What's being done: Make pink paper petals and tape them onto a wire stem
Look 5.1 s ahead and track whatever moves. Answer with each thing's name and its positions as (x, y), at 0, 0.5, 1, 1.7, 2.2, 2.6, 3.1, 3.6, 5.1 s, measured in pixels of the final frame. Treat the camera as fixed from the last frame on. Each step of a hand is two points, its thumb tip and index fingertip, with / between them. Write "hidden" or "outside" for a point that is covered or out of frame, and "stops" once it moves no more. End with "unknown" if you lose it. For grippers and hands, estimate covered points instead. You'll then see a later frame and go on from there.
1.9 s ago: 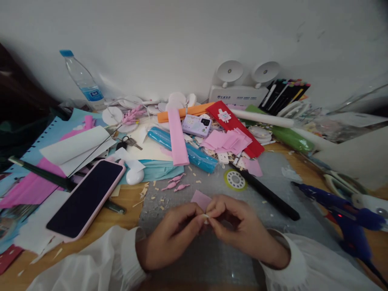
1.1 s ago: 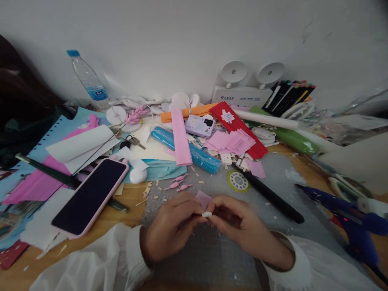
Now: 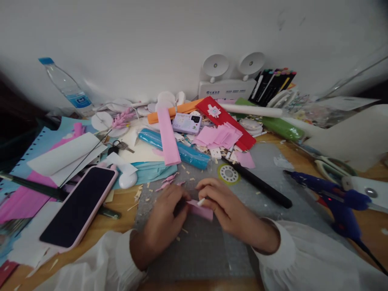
small white paper wad: (201, 202) (199, 220) (201, 214) (199, 211) (198, 210) (197, 209) (197, 211) (197, 211) hidden
pink crepe paper piece: (200, 210) (187, 211) (192, 210) (194, 218) (196, 217) (196, 222) (198, 227) (195, 227) (196, 230)
left hand: (184, 203)/(190, 203) (188, 210)/(179, 223) (192, 204)/(194, 209) (193, 213)/(206, 207) (200, 214)/(206, 215) (196, 210)/(202, 209) (197, 213)/(202, 215) (194, 213)/(200, 214) (198, 217)/(196, 228)
right hand: (205, 200)/(201, 207) (202, 215)/(199, 223) (203, 210)/(199, 216) (201, 207)/(202, 217) (201, 206)/(205, 218) (199, 208)/(201, 204) (199, 210)/(203, 215) (199, 214)/(198, 213) (198, 215)/(198, 217)

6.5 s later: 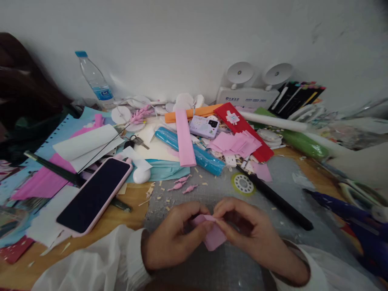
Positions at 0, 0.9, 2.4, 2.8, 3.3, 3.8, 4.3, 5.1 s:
pink crepe paper piece: (212, 232) (209, 229) (210, 229) (210, 228) (208, 226) (209, 223) (213, 226) (211, 217)
left hand: (214, 221)/(214, 228) (211, 215)/(210, 227) (214, 216)/(210, 232) (212, 216)/(207, 230) (211, 218)/(209, 231) (213, 220)/(213, 231) (216, 219)/(214, 238) (214, 214)/(213, 227)
right hand: (217, 221)/(215, 221) (214, 218)/(213, 221) (211, 219)/(211, 221) (210, 216)/(211, 217) (211, 219)/(210, 220) (214, 222)/(211, 220) (213, 221)/(212, 222) (213, 214)/(212, 213)

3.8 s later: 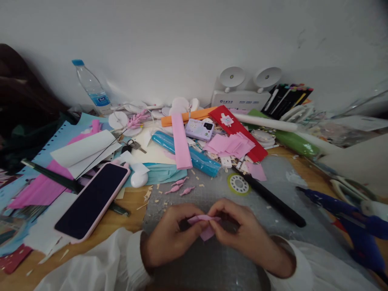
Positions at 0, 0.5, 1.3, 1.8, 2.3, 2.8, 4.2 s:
left hand: (209, 221)/(209, 232) (211, 220)/(210, 239) (210, 215)/(209, 228) (211, 219)/(208, 232) (212, 226)/(210, 235) (217, 229)/(212, 237) (216, 234)/(216, 243)
right hand: (211, 223)/(208, 221) (209, 222)/(208, 223) (208, 215)/(208, 214) (209, 217)/(208, 218) (209, 223)/(212, 223) (212, 226)/(212, 230) (211, 227)/(210, 220)

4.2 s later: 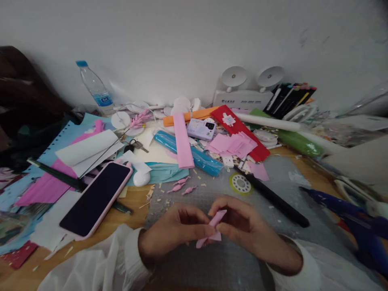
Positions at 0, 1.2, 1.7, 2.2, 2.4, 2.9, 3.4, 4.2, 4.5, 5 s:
pink crepe paper piece: (212, 229) (205, 220) (199, 210) (196, 203) (194, 199) (197, 202) (198, 204) stops
blue hot glue gun: (356, 221) (356, 221) (357, 222) (348, 182) (289, 199) (273, 209) (271, 208) (272, 210) (271, 211) (275, 214)
left hand: (219, 232)/(219, 241) (209, 221)/(207, 220) (204, 209)/(200, 213) (199, 202)/(195, 210) (197, 198)/(193, 206) (199, 202)/(196, 206) (201, 205)/(198, 208) (201, 205)/(198, 208) (201, 206)/(198, 209) (202, 208)/(199, 212)
right hand: (214, 225)/(212, 219) (294, 239)/(291, 230) (336, 226)/(367, 255) (290, 185)/(307, 199) (256, 195)/(266, 193) (246, 206)/(254, 198) (246, 206)/(255, 198) (247, 204)/(256, 200) (247, 205)/(255, 202) (249, 207)/(258, 206)

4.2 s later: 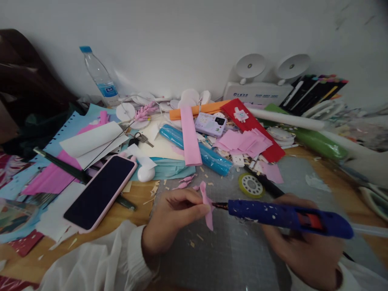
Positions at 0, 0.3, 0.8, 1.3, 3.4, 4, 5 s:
pink crepe paper piece: (207, 206) (207, 207) (209, 209) (207, 205) (200, 197) (205, 212) (199, 257)
blue hot glue gun: (290, 218) (289, 219) (293, 223) (293, 224) (376, 228) stops
left hand: (210, 208)/(207, 211) (211, 209)/(208, 212) (212, 212)/(208, 215) (209, 208)/(207, 211) (202, 197)/(201, 205) (211, 220)/(210, 214) outside/(205, 254)
right hand: (262, 210)/(273, 206) (262, 211)/(271, 209) (265, 213)/(276, 213) (266, 213)/(273, 212) (259, 257)/(264, 259) (216, 226)/(219, 225) (208, 256)/(210, 255)

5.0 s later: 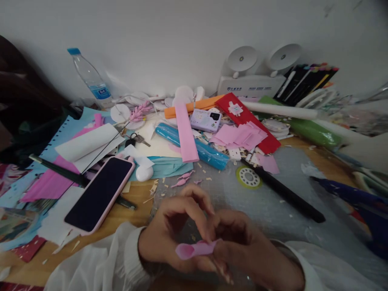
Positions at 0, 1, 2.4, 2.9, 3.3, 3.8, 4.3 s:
pink crepe paper piece: (198, 249) (206, 208) (208, 207) (208, 201) (205, 216) (205, 210) (209, 201)
left hand: (217, 284)/(203, 245) (212, 225)/(209, 206) (212, 207)/(218, 210) (206, 206)/(213, 195) (203, 187)/(211, 229) (215, 212)/(210, 213) (211, 206)/(210, 204)
right hand: (207, 248)/(209, 247) (226, 218)/(219, 217) (225, 211)/(223, 221) (222, 204)/(225, 220) (225, 216)/(219, 216) (225, 209)/(219, 219) (223, 201)/(223, 216)

